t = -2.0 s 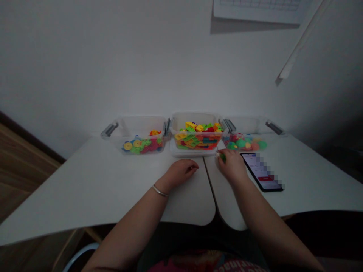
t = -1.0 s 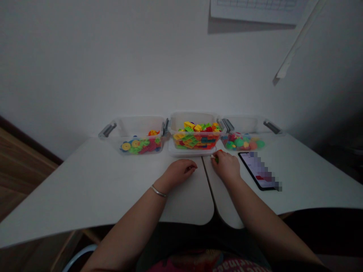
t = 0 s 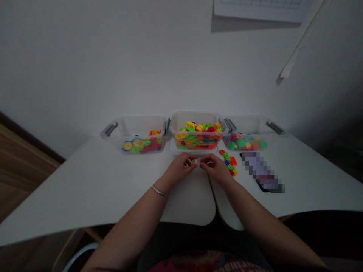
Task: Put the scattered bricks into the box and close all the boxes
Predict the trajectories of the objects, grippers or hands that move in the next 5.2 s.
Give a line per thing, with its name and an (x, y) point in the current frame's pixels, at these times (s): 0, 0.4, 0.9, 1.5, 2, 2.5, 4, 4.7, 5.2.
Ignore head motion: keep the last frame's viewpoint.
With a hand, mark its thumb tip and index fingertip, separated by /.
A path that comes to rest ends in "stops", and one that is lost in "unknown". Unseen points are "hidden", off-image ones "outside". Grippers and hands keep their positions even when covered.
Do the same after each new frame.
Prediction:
small white brick: (197, 161) (189, 161) (189, 161) (190, 161) (192, 160) hidden hidden (205, 128) (205, 128)
small green brick: (202, 165) (218, 132) hidden hidden hidden hidden hidden hidden hidden
left hand: (196, 165)/(196, 160) (191, 164)/(193, 159) (191, 165)/(193, 160) (192, 164)/(193, 158) (192, 163)/(194, 157) (194, 165)/(195, 162) (189, 162)/(193, 157) stops
right hand: (200, 163)/(201, 162) (220, 133)/(216, 132) (207, 135)/(204, 132) (206, 140)/(208, 128) (198, 158)/(200, 152) (193, 162)/(194, 160) (205, 141)/(205, 129) (214, 144)/(216, 131) (214, 155)/(216, 147)

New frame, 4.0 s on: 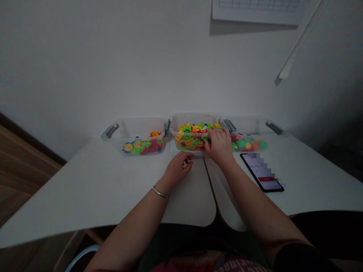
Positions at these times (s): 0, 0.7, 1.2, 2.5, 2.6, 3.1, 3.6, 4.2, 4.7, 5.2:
small orange brick: hidden hidden hidden hidden hidden (197, 165) (195, 160) (212, 138) (213, 131) hidden
left hand: (190, 163)/(194, 157) (190, 163)/(194, 158) (191, 163)/(195, 159) (191, 163)/(194, 159) (191, 163)/(194, 159) (198, 168)/(199, 163) (195, 163)/(195, 160) (192, 161)/(195, 161) (192, 162)/(195, 162) (193, 163)/(196, 163)
right hand: (206, 141)/(206, 130) (216, 144)/(217, 132) (216, 155)/(217, 147) (214, 162)/(208, 158) (213, 163)/(207, 159) (198, 164)/(200, 158) (196, 165)/(199, 159) (210, 142)/(211, 137) (214, 134)/(211, 129) (209, 139)/(211, 130)

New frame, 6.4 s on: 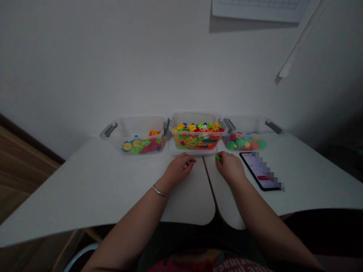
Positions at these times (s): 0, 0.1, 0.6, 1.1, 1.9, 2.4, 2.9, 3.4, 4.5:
green square brick: (218, 158) (218, 158) (217, 158) (223, 137) hidden hidden hidden hidden hidden
blue brick: (223, 165) (223, 165) (223, 165) (223, 165) (223, 165) (223, 165) (223, 165) (219, 165) (219, 152)
right hand: (219, 160)/(219, 157) (219, 160)/(218, 157) (217, 160)/(214, 156) (223, 140)/(222, 135) (210, 140)/(210, 130) (214, 144)/(213, 133) (221, 164)/(225, 152) (217, 165)/(217, 158) (216, 155)/(216, 150)

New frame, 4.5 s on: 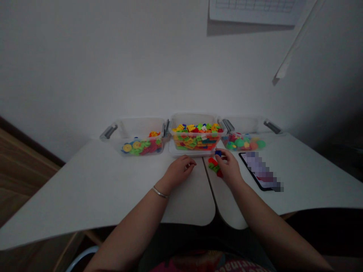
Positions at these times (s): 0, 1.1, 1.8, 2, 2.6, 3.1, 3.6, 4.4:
blue brick: (219, 153) hidden (206, 129) stops
orange-red sloped brick: (212, 161) (212, 161) (212, 161) (212, 161) (213, 159) (212, 159) (215, 158) (222, 128)
right hand: (216, 156)/(216, 150) (203, 138)/(202, 129) (215, 156)/(214, 150) (212, 165)/(213, 158) (212, 166)/(210, 158) (211, 163)/(210, 157) (215, 159)/(213, 157) (219, 131)/(220, 124)

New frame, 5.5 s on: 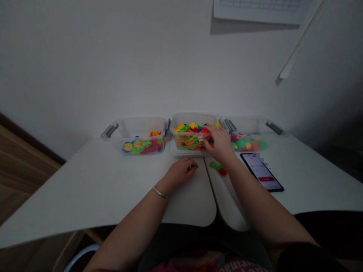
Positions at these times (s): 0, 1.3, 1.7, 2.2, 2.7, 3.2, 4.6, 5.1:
red brick: (223, 172) (222, 167) (223, 165) (224, 161) (202, 161) (198, 160) (195, 159) (195, 161)
small yellow brick: hidden hidden hidden (227, 163) (207, 163) (206, 160) hidden hidden
left hand: (194, 169)/(197, 168) (194, 169)/(197, 169) (194, 168)/(197, 169) (194, 168)/(197, 169) (197, 167)/(201, 155) (197, 166)/(199, 162) (196, 161)/(195, 153) (197, 162)/(196, 151)
right hand: (205, 140)/(204, 127) (218, 169)/(216, 161) (224, 167)/(218, 158) (223, 164)/(222, 157) (202, 165)/(204, 160) (202, 163)/(206, 158) (206, 150)/(204, 135) (197, 166)/(191, 158)

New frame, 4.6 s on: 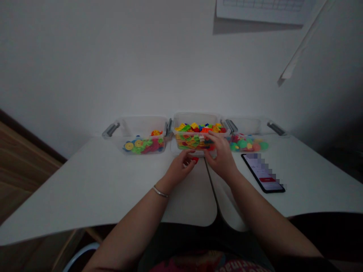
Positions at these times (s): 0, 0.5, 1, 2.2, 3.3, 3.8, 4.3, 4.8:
red brick: (195, 159) (194, 161) (202, 158) (216, 132) hidden hidden hidden hidden
lime green brick: (215, 163) (215, 163) (215, 163) (215, 163) (214, 163) (216, 161) (204, 166) (218, 143)
small lime green brick: (210, 162) (210, 162) (210, 162) (210, 162) (211, 161) (212, 159) (199, 167) (192, 160)
left hand: (196, 161)/(195, 153) (197, 162)/(196, 151) (196, 163)/(198, 153) (194, 166)/(198, 160) (194, 166)/(198, 160) (194, 165)/(198, 160) (197, 170)/(205, 165) (191, 164)/(196, 160)
right hand: (206, 150)/(205, 135) (197, 167)/(191, 159) (202, 161)/(198, 156) (213, 140)/(214, 129) (211, 163)/(211, 159) (211, 162)/(211, 160) (200, 170)/(197, 168) (214, 148)/(212, 137)

